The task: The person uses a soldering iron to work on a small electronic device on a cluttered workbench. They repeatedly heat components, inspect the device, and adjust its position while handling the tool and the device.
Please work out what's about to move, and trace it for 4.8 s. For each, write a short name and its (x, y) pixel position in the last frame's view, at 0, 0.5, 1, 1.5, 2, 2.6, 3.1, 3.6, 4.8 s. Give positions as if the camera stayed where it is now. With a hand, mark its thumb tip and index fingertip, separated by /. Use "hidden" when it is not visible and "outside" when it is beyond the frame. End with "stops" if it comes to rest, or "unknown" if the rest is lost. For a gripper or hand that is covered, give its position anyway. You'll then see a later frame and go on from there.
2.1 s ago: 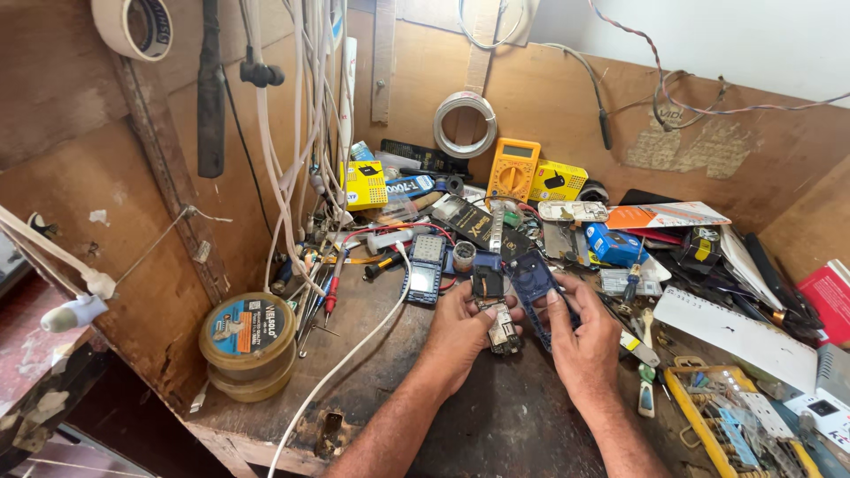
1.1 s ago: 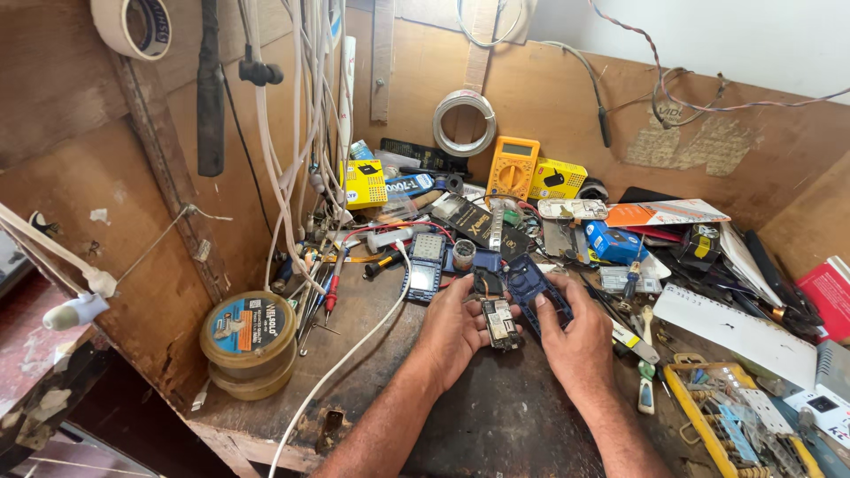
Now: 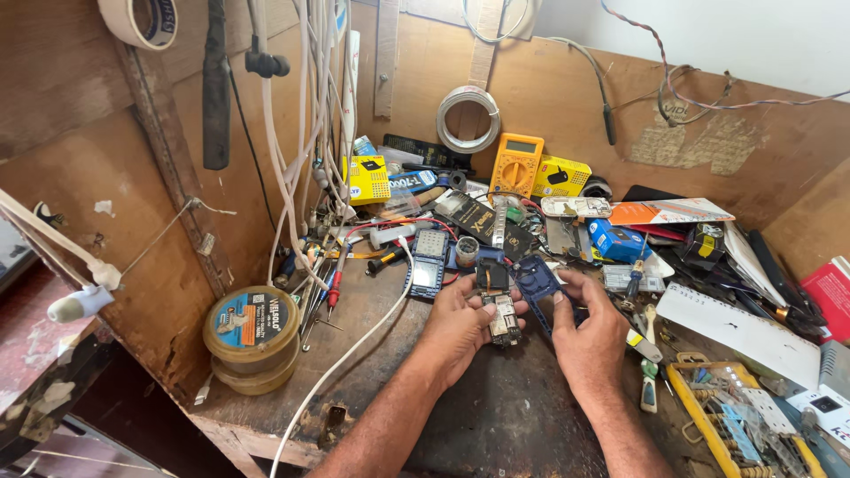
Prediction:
small phone circuit board: (498, 303) (508, 304) (495, 303) (498, 303) (495, 309) (496, 308) (494, 307) (493, 307) (524, 312)
dark blue phone frame: (542, 293) (552, 296) (543, 308) (539, 310) (546, 312) (548, 308) (549, 308) (545, 314) (543, 326)
left hand: (495, 305)/(503, 278) (501, 304)/(509, 290) (482, 300)/(485, 294) (489, 312)/(477, 275) (494, 341)/(478, 283) (497, 337)/(479, 301) (494, 336)/(473, 300) (488, 333)/(478, 292) outside
right hand: (561, 297)/(562, 276) (571, 295)/(579, 276) (562, 303)/(572, 287) (566, 309)/(568, 295) (528, 318)/(551, 292) (525, 316)/(562, 289) (527, 317)/(564, 293) (539, 310)/(564, 298) outside

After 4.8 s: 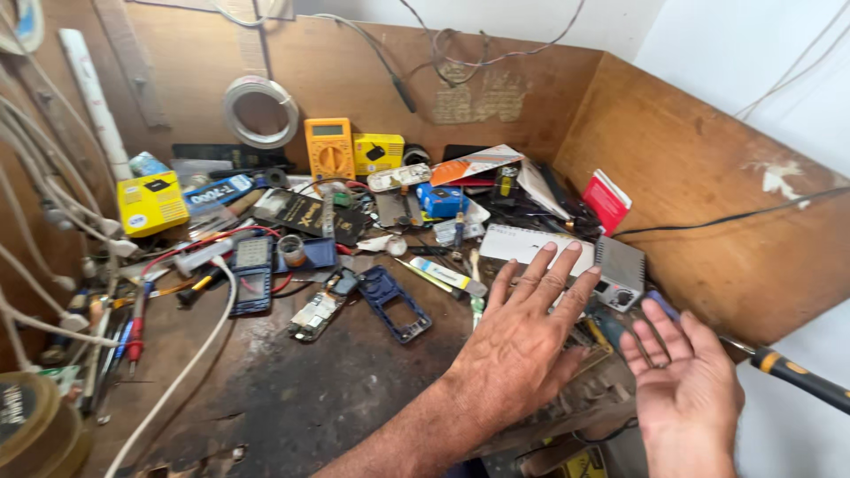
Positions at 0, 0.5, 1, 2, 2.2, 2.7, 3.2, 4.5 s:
small phone circuit board: (324, 305) (324, 305) (324, 305) (301, 299) (297, 302) (292, 306) stops
purple-handled soldering iron: (664, 307) (664, 307) (664, 307) (366, 308) (360, 318) (342, 336) (335, 339) (331, 342)
left hand: (578, 356)/(586, 272) (529, 362)/(527, 292) (344, 297)/(332, 256) (308, 324)/(289, 285) (304, 323)/(284, 284) (301, 325)/(280, 287) stops
right hand: (690, 313)/(677, 310) (662, 317)/(693, 314) (677, 309)/(689, 300) (398, 299)/(386, 281) (372, 317)/(374, 301) (369, 326)/(367, 316) (364, 329)/(362, 317) (361, 329)/(361, 318)

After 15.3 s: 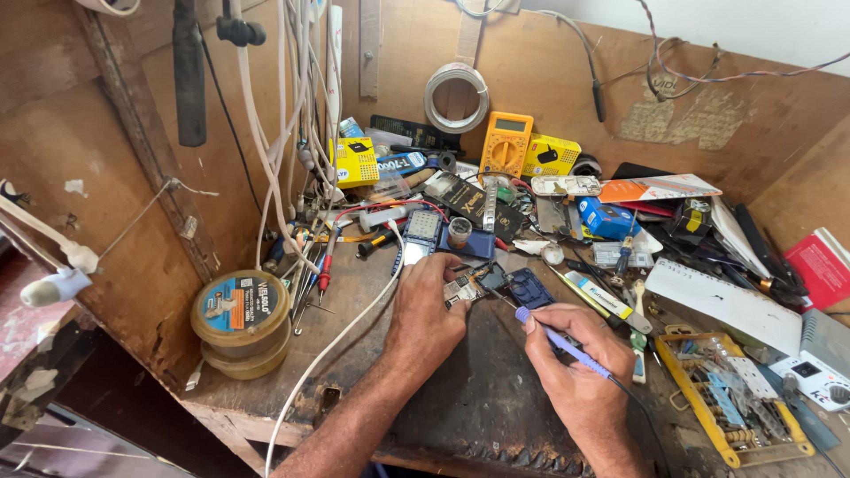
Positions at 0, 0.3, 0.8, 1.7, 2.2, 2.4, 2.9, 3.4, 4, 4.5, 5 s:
purple-handled soldering iron: (556, 340) (552, 340) (547, 340) (550, 340) (582, 338) (603, 327) (571, 343) (563, 341) stops
blue phone front cover with keypad: (421, 240) (421, 240) (421, 240) (421, 240) (421, 240) (399, 242) stops
left hand: (465, 304)/(455, 264) (464, 304)/(455, 263) (462, 304)/(454, 263) (465, 304)/(454, 263) (474, 295)/(463, 258) (477, 294)/(468, 257) stops
right hand: (534, 325)/(539, 317) (529, 327)/(534, 316) (523, 327)/(530, 317) (527, 327)/(533, 318) (552, 319)/(558, 311) (578, 308)/(579, 300) (547, 329)/(555, 318) (542, 329)/(548, 320) stops

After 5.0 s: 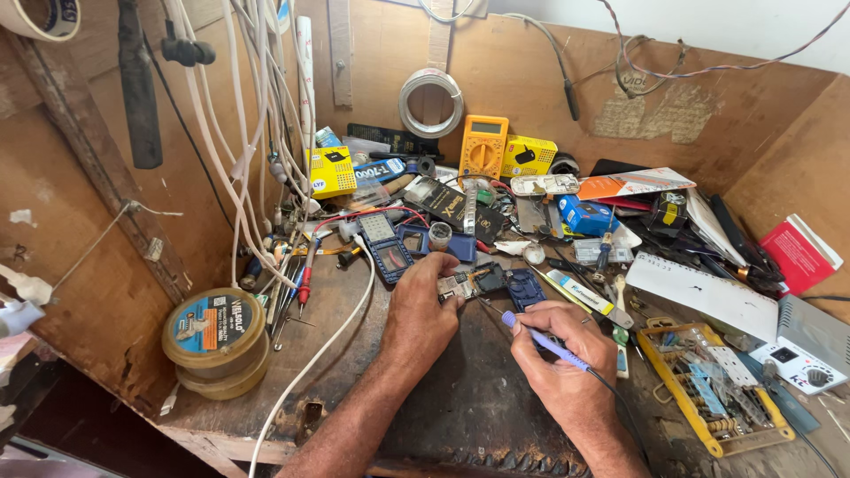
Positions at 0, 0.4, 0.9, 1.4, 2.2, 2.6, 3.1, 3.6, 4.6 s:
small phone circuit board: (467, 284) (467, 284) (468, 285) (472, 289) (472, 289) (472, 289) (472, 289) (480, 283) (490, 287)
dark blue phone frame: (526, 295) (526, 295) (526, 295) (526, 295) (526, 295) (526, 295) (526, 295) (526, 295) (536, 313)
purple-handled soldering iron: (542, 340) (544, 340) (555, 342) (668, 339) outside outside hidden hidden hidden
left hand: (461, 299)/(451, 265) (461, 299)/(450, 265) (468, 293)/(451, 261) (445, 253)/(443, 241) (818, 431)/(814, 361) (758, 403)/(760, 348) (651, 351)/(649, 325) (468, 281)/(471, 260) (482, 298)/(475, 274)
right hand: (519, 329)/(523, 321) (521, 328)/(527, 320) (533, 329)/(540, 321) (639, 319)/(649, 313) outside outside (828, 408)/(807, 392) (822, 403)/(784, 390) (533, 332)/(567, 309)

